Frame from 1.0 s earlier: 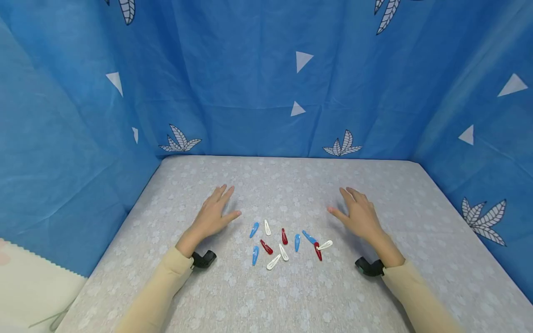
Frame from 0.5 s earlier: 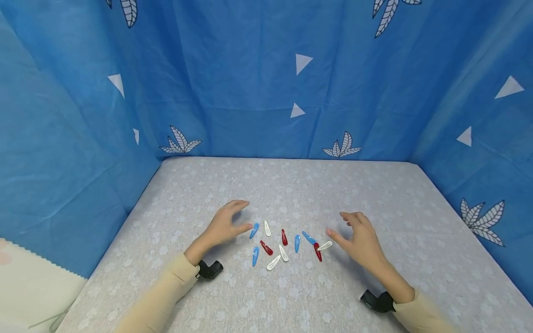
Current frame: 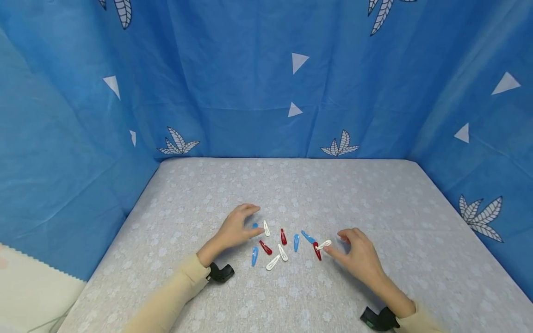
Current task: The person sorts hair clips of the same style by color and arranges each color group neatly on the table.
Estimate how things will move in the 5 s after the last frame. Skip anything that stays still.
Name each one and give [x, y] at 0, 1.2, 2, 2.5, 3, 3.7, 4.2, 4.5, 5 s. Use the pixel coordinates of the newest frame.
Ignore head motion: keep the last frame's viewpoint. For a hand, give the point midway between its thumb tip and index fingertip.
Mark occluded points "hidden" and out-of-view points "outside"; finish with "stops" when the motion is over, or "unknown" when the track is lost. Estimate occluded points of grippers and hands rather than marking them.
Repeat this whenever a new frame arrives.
white hair clip: [266, 228] [266, 228] [267, 228] [265, 227] [261, 218] [260, 193] [260, 188] [262, 189] [265, 192]
white hair clip: [325, 244] [324, 245] [323, 244] [324, 238] [319, 213] [295, 181] [279, 181] [276, 185] [273, 190]
left hand: [261, 221] [264, 227] [266, 230] [265, 229] [261, 218] [260, 193] [260, 188] [262, 190] [265, 193]
right hand: [332, 245] [323, 252] [323, 251] [324, 244] [319, 217] [295, 183] [278, 183] [275, 187] [271, 193]

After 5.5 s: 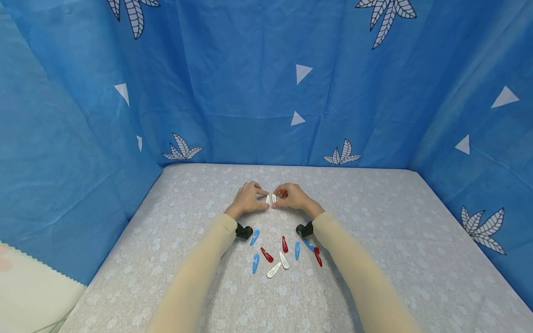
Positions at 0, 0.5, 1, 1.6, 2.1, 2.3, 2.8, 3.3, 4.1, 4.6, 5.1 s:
right hand: [272, 202] [271, 202] [272, 201] [278, 205] [281, 216] [283, 224] [287, 256] [282, 264] stops

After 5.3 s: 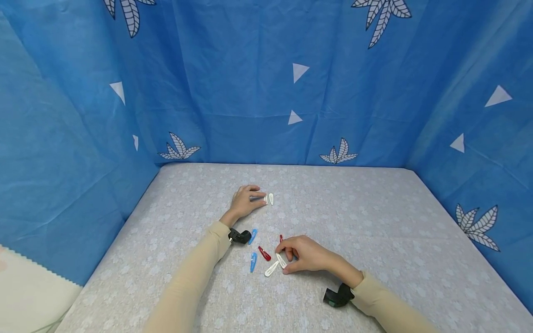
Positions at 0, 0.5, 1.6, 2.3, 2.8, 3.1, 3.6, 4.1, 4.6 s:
white hair clip: [281, 262] [284, 255] [281, 190] [278, 197] stops
right hand: [278, 266] [282, 260] [279, 193] [277, 199] [276, 201] [276, 201] [278, 199] [291, 205] [289, 240]

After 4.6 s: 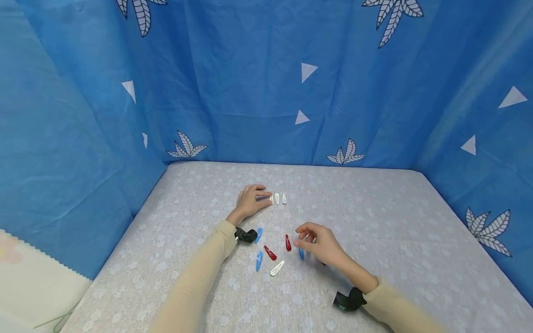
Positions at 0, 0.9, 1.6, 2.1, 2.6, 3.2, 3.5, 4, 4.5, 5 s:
white hair clip: [277, 268] [277, 268] [276, 270] [276, 270] [276, 270] [278, 271] [280, 270] [287, 240] [299, 190] [295, 188]
right hand: [295, 240] [284, 272] [276, 275] [273, 276] [274, 276] [275, 277] [277, 276] [286, 243] [298, 192] [294, 188]

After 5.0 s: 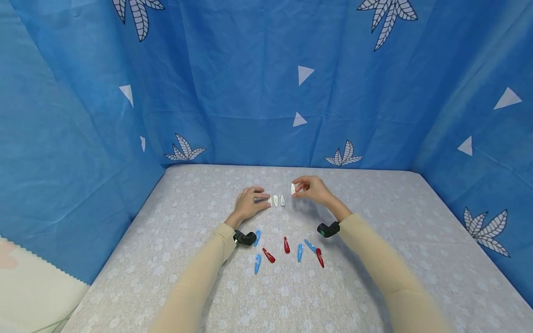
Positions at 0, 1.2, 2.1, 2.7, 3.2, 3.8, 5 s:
white hair clip: [293, 190] [288, 199] stops
left hand: [269, 201] [269, 201] [269, 200] [266, 200] [264, 208] [263, 233] [267, 261]
right hand: [292, 190] [287, 201] [287, 201] [292, 203] [294, 211] [291, 228] [285, 246]

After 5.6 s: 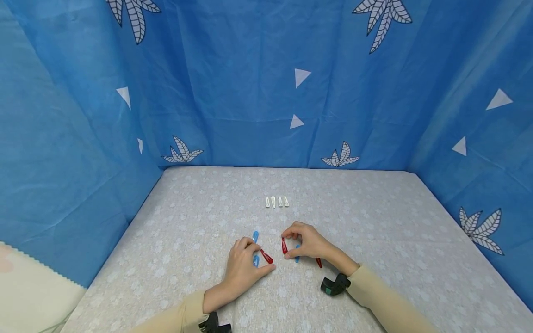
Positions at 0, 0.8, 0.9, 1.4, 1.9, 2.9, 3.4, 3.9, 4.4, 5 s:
red hair clip: [267, 257] [267, 257] [267, 257] [266, 256] [261, 238] [267, 213] stops
red hair clip: [285, 246] [284, 246] [284, 246] [284, 243] [285, 232] [275, 212] stops
left hand: [267, 263] [267, 260] [267, 261] [267, 261] [261, 240] [267, 216] stops
right hand: [282, 250] [282, 250] [282, 250] [282, 247] [283, 234] [274, 214] [273, 217] [272, 217] [273, 218] [277, 219]

